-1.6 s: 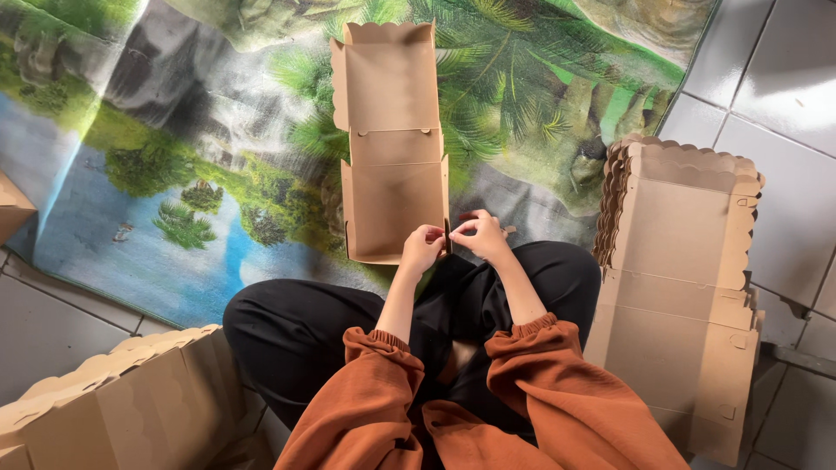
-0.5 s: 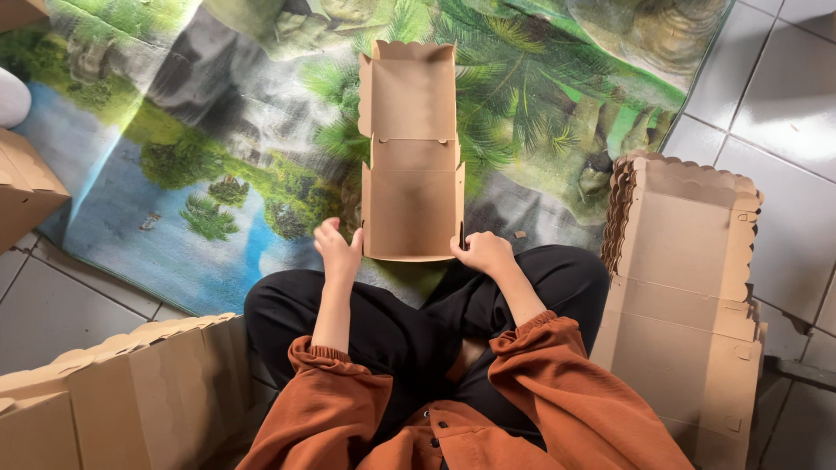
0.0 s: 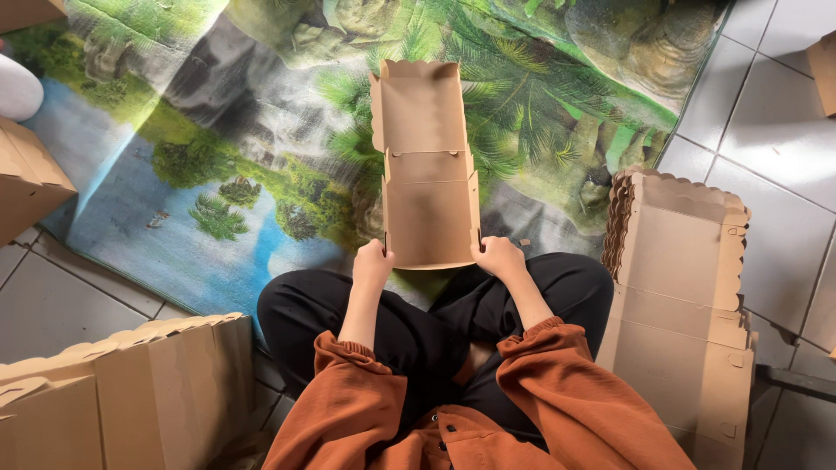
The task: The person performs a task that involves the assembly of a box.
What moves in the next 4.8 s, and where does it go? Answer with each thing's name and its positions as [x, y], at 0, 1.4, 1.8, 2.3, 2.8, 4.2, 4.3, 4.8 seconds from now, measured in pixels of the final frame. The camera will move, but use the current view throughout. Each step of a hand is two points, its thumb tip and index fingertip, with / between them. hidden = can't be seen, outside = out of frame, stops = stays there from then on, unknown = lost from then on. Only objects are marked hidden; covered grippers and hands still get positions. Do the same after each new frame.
left hand: [386, 255]/[383, 259] [390, 253]/[387, 260] [398, 250]/[394, 262] [379, 207]/[372, 205] [388, 189]/[384, 193] stops
right hand: [474, 248]/[483, 259] [480, 244]/[489, 254] [480, 245]/[490, 245] [477, 206]/[479, 202] [389, 159]/[391, 157] [392, 179]/[392, 173] [392, 183]/[394, 179] [387, 188]/[391, 186]

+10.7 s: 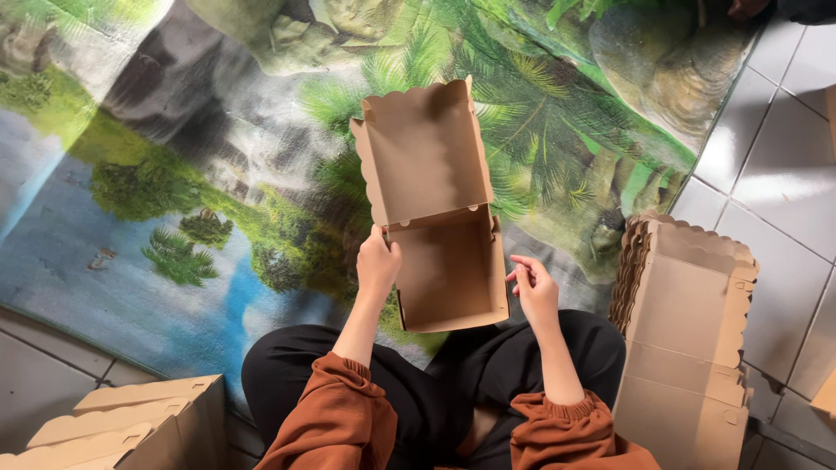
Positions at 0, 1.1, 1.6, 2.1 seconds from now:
brown cardboard box with scalloped lid: [435, 217] [438, 231] [434, 230] [440, 235]
left hand: [391, 246]/[389, 236] [390, 289]/[386, 272] [388, 287]/[384, 268] [455, 274]/[454, 267]
right hand: [522, 268]/[512, 259] [494, 279]/[505, 255] [487, 270]/[486, 239] [495, 272]/[485, 245]

